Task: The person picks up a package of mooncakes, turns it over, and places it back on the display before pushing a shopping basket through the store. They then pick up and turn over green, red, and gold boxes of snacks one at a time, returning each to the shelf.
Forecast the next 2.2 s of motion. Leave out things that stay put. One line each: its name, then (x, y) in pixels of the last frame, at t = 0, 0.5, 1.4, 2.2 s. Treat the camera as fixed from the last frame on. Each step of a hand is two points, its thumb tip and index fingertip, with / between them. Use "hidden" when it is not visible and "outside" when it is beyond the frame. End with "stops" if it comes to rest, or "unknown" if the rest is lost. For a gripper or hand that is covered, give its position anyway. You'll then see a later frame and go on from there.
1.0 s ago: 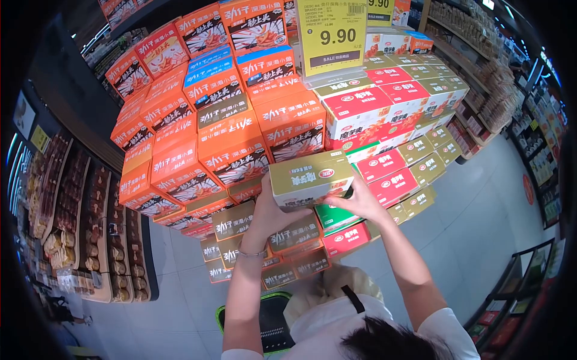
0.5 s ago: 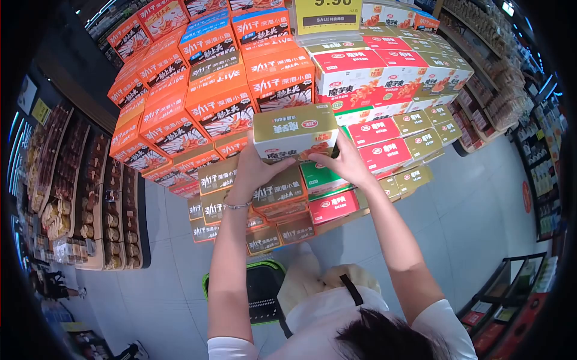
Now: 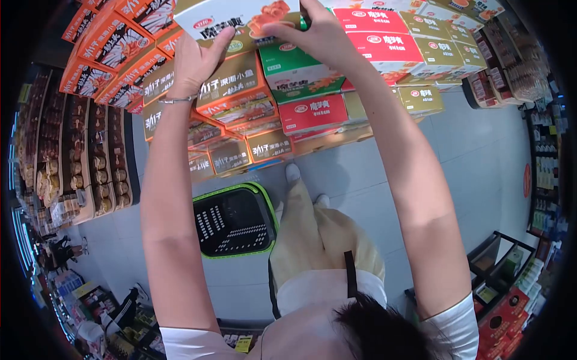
gold and white snack box: (238, 20) (239, 15) (240, 7) (253, 3)
left hand: (232, 31)/(219, 28) (215, 28)/(206, 29) (238, 34)/(224, 27) (236, 33)/(209, 11)

